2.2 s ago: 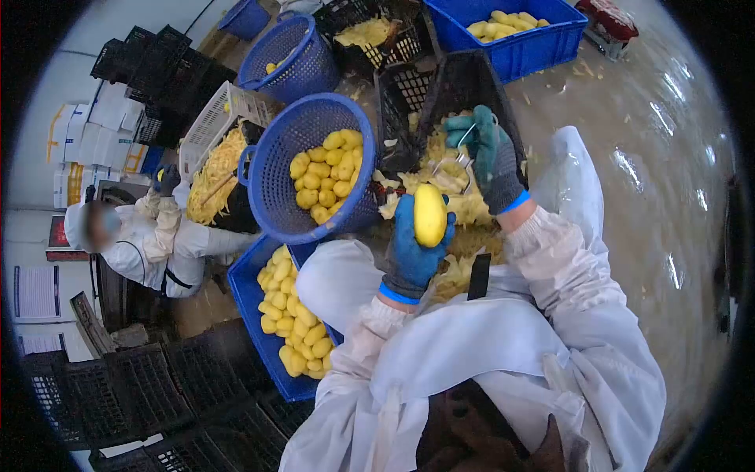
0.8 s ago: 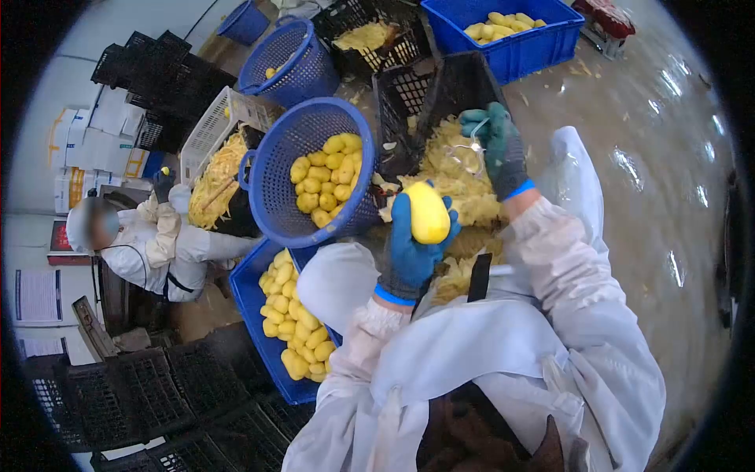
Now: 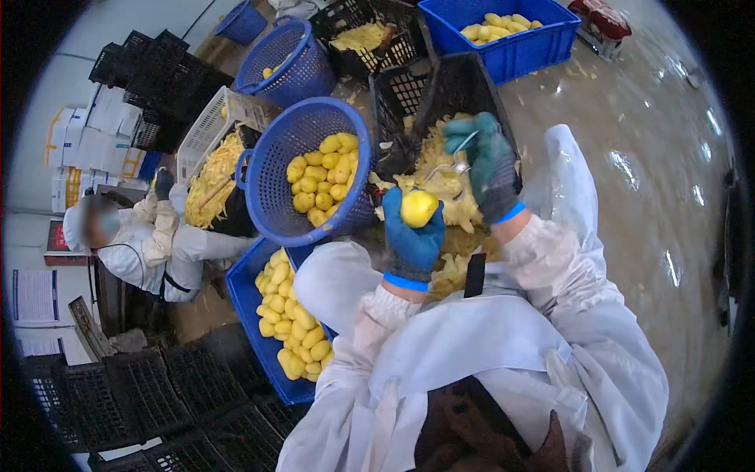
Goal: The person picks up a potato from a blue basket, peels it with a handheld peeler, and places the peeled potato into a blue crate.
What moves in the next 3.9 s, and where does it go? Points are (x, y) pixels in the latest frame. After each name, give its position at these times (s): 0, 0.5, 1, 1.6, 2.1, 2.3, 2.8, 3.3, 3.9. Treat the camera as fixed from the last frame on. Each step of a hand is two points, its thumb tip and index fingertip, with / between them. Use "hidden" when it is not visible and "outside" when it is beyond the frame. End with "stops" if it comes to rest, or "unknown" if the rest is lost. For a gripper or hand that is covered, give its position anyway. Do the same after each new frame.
metal handheld peeler: (451, 166) (464, 155) (454, 159) (449, 165) (454, 158) (471, 151) (460, 159) (455, 140) (461, 123)
small oval yellow potato: (419, 209) (416, 207) (415, 208) (418, 213) (423, 208) (336, 208) (243, 249) hidden hidden
left hand: (414, 201)/(412, 191) (405, 194)/(405, 187) (415, 200)/(400, 177) (445, 216)/(411, 187) (434, 199)/(421, 180) (353, 199)/(327, 185) (250, 238)/(243, 232) (327, 210)/(321, 206) (343, 226)/(338, 218)
right hand: (479, 122)/(453, 130) (494, 114)/(467, 120) (479, 116)/(461, 122) (477, 117)/(450, 133) (473, 111)/(447, 121) (469, 97)/(455, 106) (437, 118)/(439, 139) (443, 115)/(442, 131) (446, 115)/(446, 131)

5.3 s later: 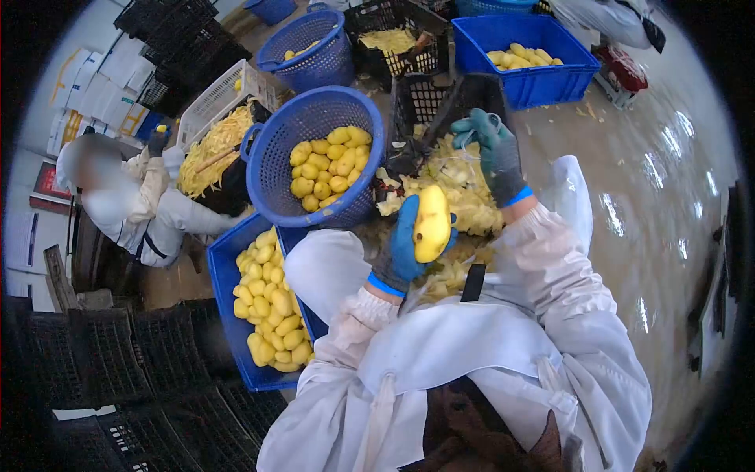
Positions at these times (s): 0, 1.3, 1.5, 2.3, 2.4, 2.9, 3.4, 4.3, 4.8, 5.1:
metal handheld peeler: (461, 162) (457, 178) (454, 199) (480, 162) (461, 186) (457, 186) (476, 165) (455, 190) (478, 171) (473, 170)
large long yellow potato: (431, 223) (444, 223) (445, 222) (445, 223) (445, 223) (445, 227) (441, 221) (443, 221) (432, 207) (433, 204)
left hand: (447, 234)/(437, 202) (446, 217)/(447, 192) (445, 213)/(439, 186) (455, 232)/(443, 195) (452, 231)/(434, 192) (446, 232)/(450, 202) (420, 206)/(446, 199) (430, 203)/(450, 197) (423, 188)/(436, 183) (436, 195)/(435, 179)
right hand: (482, 109)/(462, 123) (482, 136)/(465, 148) (471, 148)/(451, 158) (504, 123)/(484, 128) (478, 135)/(458, 148) (474, 130)/(452, 145) (496, 127)/(474, 136) (475, 135)/(452, 148) (502, 132)/(477, 139) (501, 132)/(480, 140)

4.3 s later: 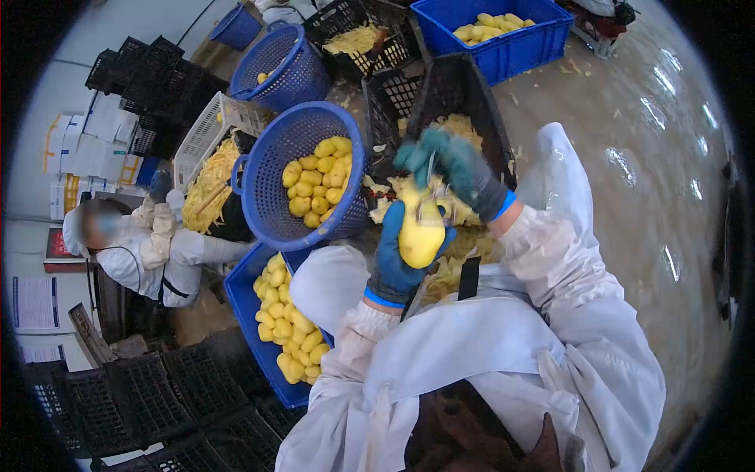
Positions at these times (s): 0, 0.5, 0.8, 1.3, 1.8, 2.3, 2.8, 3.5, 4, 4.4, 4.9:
metal handheld peeler: (426, 195) (450, 167) (445, 167) (450, 156) (435, 163) (432, 183) (444, 149) (424, 201) (449, 145) (429, 195) (437, 192)
large long yellow potato: (421, 229) (409, 215) (408, 212) (414, 210) (427, 220) (428, 226) (422, 228) (420, 224) (423, 226) (425, 234) (417, 223)
left hand: (403, 213)/(424, 202) (394, 199)/(409, 189) (408, 203)/(407, 186) (393, 195)/(418, 186) (406, 203)/(428, 192) (414, 215)/(422, 190) (420, 222)/(430, 200) (399, 214)/(420, 198) (402, 212)/(426, 199) (411, 226)/(431, 204) (434, 225)/(422, 203)
right hand: (434, 132)/(415, 151) (467, 119)/(443, 132) (467, 120)/(446, 133) (473, 105)/(448, 118) (450, 109)/(432, 121) (438, 120)/(417, 143) (459, 107)/(436, 120) (426, 155)/(416, 155) (463, 95)/(445, 106) (437, 130)/(415, 148) (451, 134)/(430, 151)

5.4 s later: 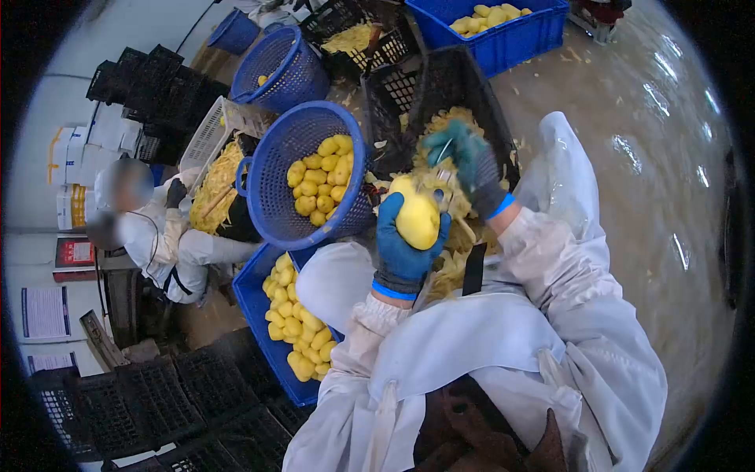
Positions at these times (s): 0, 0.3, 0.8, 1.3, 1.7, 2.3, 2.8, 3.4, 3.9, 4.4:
metal handheld peeler: (436, 179) (436, 165) (430, 190) (423, 197) (448, 147) (453, 140) (454, 142) (452, 149) (444, 150) (428, 176)
left hand: (395, 198)/(420, 189) (398, 199)/(415, 188) (432, 205)/(421, 189) (401, 204)/(417, 184) (423, 201)/(428, 190) (403, 196)/(422, 183) (400, 201)/(429, 187) (399, 206)/(418, 195) (388, 194)/(417, 183) (412, 201)/(422, 183)
right hand: (451, 134)/(438, 141) (453, 118)/(431, 131) (443, 131)/(421, 146) (434, 134)/(412, 152) (468, 95)/(445, 105) (470, 93)/(449, 109) (473, 94)/(453, 107) (471, 97)/(446, 112) (462, 101)/(444, 114) (454, 111)/(433, 123)

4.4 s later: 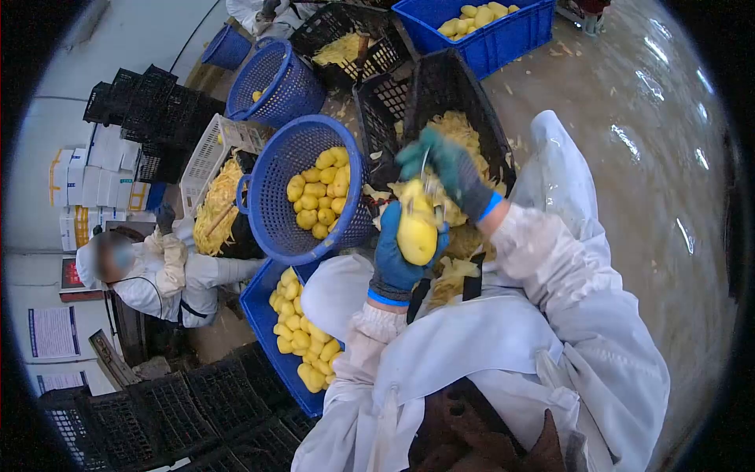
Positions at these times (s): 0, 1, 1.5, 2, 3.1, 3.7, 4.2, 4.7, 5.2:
metal handheld peeler: (422, 189) (418, 205) (419, 203) (426, 179) (422, 169) (433, 157) (443, 142) (435, 181) (426, 174)
large long yellow potato: (416, 224) (418, 224) (413, 217) (403, 209) (411, 222) (407, 219) (410, 221) (403, 214) (406, 208)
left hand: (406, 217)/(416, 197) (400, 211)/(414, 194) (408, 205)/(409, 190) (418, 207)/(391, 183) (386, 208)/(417, 197) (383, 207)/(412, 193) (382, 208)/(411, 193) (410, 213)/(416, 187) (385, 195)/(404, 181)
right hand: (444, 121)/(423, 134) (418, 139)/(399, 162) (430, 144)/(413, 156) (437, 128)/(417, 138) (438, 123)/(420, 134) (455, 104)/(433, 116) (470, 97)/(450, 101) (455, 127)/(429, 141) (449, 120)/(423, 136)

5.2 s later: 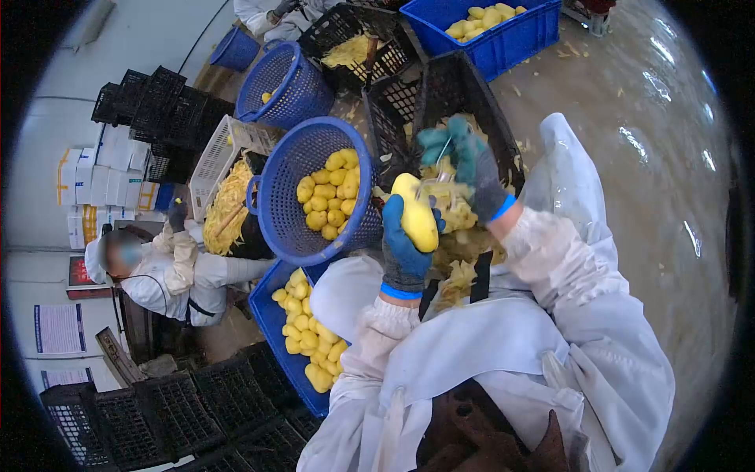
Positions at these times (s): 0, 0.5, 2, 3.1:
metal handheld peeler: (435, 178) (437, 194) (465, 159) (470, 140)
large long yellow potato: (415, 212) (418, 210) (391, 201) (263, 331)
left hand: (394, 199)/(413, 185) (392, 198)/(414, 182) (369, 198)/(391, 184) (277, 329)/(250, 327)
right hand: (458, 124)/(433, 140) (455, 127)/(432, 140) (482, 97)/(458, 110) (456, 85)/(444, 92)

